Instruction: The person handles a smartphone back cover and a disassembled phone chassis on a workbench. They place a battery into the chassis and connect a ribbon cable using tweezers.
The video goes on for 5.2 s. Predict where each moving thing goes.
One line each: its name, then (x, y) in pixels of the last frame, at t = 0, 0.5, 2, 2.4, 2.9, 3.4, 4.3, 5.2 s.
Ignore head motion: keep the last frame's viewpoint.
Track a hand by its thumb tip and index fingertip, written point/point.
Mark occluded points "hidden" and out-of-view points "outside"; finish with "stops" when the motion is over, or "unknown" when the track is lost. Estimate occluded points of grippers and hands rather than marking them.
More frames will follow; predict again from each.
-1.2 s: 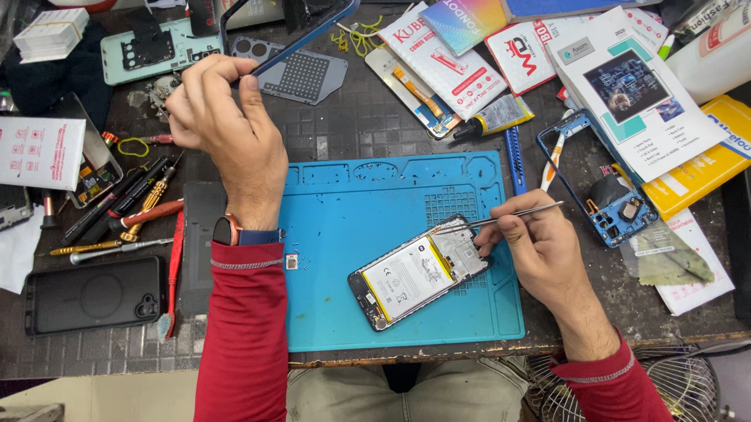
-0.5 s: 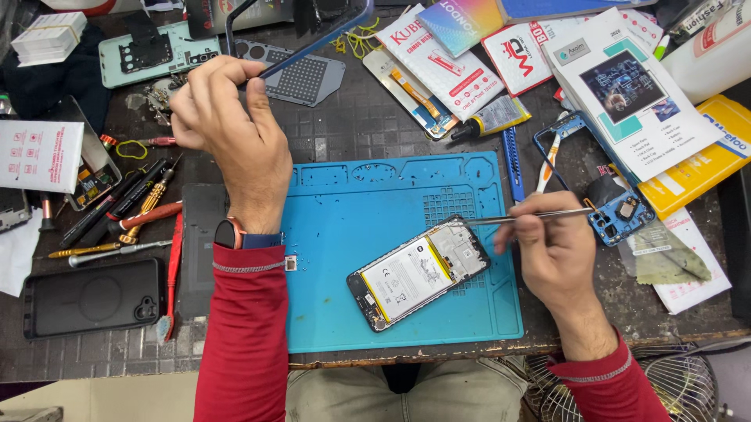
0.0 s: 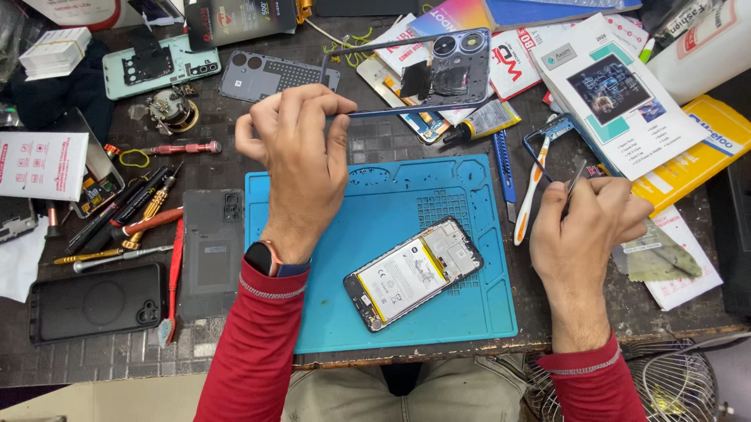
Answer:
blue phone back cover frame with camera lenses: (406, 74) (394, 212) (412, 273) (412, 276) (415, 277) (416, 280) (428, 283) (459, 273)
phone chassis with white battery: (412, 273) (412, 273) (412, 273) (412, 273) (412, 273) (410, 282) (423, 287) (461, 279)
metal tweezers: (574, 185) (542, 215) (556, 209) stops
left hand: (347, 113)/(348, 105) (364, 278)/(361, 265) (408, 315)/(362, 264) (402, 318)/(355, 265) (403, 317)/(359, 263) (427, 324)/(366, 264) (427, 311)/(385, 277) (426, 255)/(436, 233)
right hand: (551, 190)/(564, 206) (567, 196)/(601, 186) (447, 300)/(422, 239) (440, 299)/(420, 237) (439, 298)/(421, 233) (444, 309)/(424, 238) (469, 276)/(503, 226) (503, 249)/(483, 247)

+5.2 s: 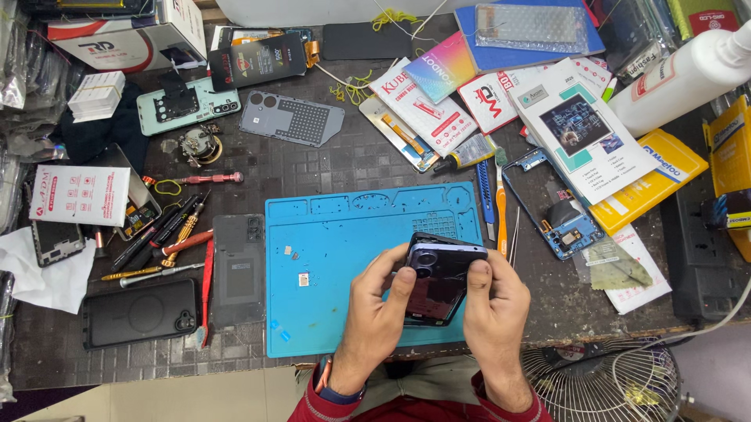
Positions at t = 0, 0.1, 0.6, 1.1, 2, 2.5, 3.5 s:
blue phone back cover frame with camera lenses: (440, 281) (439, 282) (442, 287) (412, 247) (464, 266) (452, 282) (446, 264)
phone chassis with white battery: (439, 287) (437, 288) (441, 294) (417, 253) (467, 266) (452, 281) (446, 267)
left hand: (410, 268)/(420, 248) (413, 265)/(418, 248) (407, 262)/(418, 252) (372, 250)/(379, 235) (436, 302)/(408, 260) (436, 266)/(442, 251) (423, 244)/(432, 239)
right hand: (476, 260)/(462, 258) (472, 260)/(460, 251) (457, 249)/(450, 226) (433, 307)/(465, 251) (537, 246)/(519, 234) (474, 286)/(473, 265) (477, 256)/(467, 226)

